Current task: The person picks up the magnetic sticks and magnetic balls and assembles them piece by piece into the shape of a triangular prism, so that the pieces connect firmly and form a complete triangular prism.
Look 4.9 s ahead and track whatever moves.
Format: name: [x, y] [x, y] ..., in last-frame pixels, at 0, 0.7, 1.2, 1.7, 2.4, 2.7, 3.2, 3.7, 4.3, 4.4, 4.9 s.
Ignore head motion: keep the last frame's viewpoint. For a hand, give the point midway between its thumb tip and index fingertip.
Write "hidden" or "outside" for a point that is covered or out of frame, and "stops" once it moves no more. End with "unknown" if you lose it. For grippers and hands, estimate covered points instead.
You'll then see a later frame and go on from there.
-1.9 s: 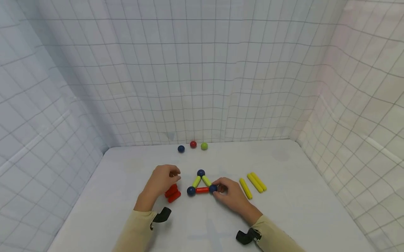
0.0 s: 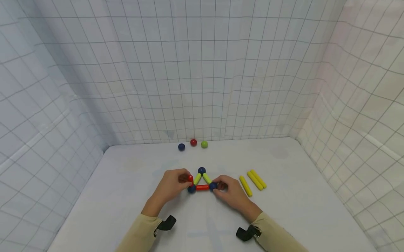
short red magnetic stick: [173, 190] [173, 190] [173, 190] [177, 191] [184, 175] [199, 175] [213, 175] [213, 178] stops
left hand: [185, 181] [181, 181] [165, 188] [169, 193] [179, 178] [195, 176] [207, 175] [208, 180] [208, 181] [208, 181] [201, 170]

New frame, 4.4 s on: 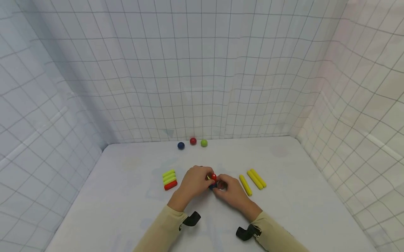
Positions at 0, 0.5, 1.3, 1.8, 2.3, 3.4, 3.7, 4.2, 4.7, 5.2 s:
short lime-green magnetic stick: [169, 173] [169, 173] [169, 173] [168, 171] [174, 162] [198, 163] stops
left hand: [208, 180] [201, 170] [163, 168] [160, 171] [168, 163] [193, 164] [194, 164] [187, 157] [175, 145] [174, 146]

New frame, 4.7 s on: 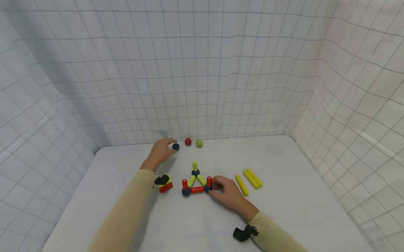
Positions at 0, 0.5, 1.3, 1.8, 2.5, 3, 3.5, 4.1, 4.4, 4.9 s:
dark blue magnetic ball: [175, 146] [175, 148] [191, 151] [194, 158] stops
red magnetic ball: [188, 142] [188, 142] [188, 142] [188, 142] [188, 142] [188, 142] [188, 142] [184, 146] [183, 144] [182, 153]
left hand: [170, 146] [169, 148] [185, 151] [187, 158] [189, 160] [182, 143] [182, 141] [180, 147] [179, 143] [176, 152]

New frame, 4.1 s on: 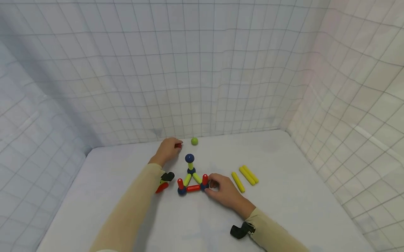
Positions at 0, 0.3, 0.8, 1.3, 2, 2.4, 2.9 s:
red magnetic ball: [179, 145] [177, 142] [176, 152] [177, 173] [178, 176] stops
left hand: [174, 146] [173, 142] [170, 151] [172, 173] [174, 177] [176, 190] [177, 191]

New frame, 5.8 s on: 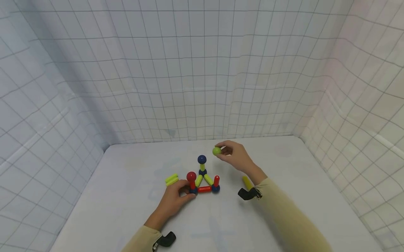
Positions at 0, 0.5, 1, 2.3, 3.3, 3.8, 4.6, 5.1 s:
lime-green magnetic ball: [217, 151] [221, 169] [218, 173] stops
long yellow magnetic stick: [247, 182] [247, 182] hidden [250, 186] [244, 178] [231, 154] [211, 162] [207, 174]
right hand: [210, 152] [213, 170] [211, 174] [240, 183] [232, 174] [221, 151] [200, 161] [196, 173]

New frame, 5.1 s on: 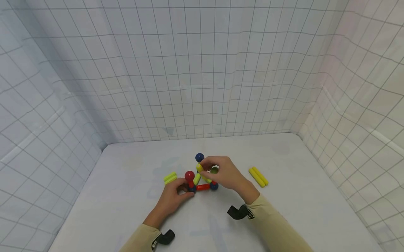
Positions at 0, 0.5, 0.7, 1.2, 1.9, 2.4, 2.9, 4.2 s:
long yellow magnetic stick: [202, 172] [201, 175] [202, 177] [201, 179] stops
left hand: [187, 189] [187, 189] [187, 189] [187, 189] [187, 189] [187, 189] [187, 188] [180, 182]
right hand: [194, 171] [193, 175] [193, 175] [192, 178] [194, 180] [194, 180] [193, 179] [205, 166]

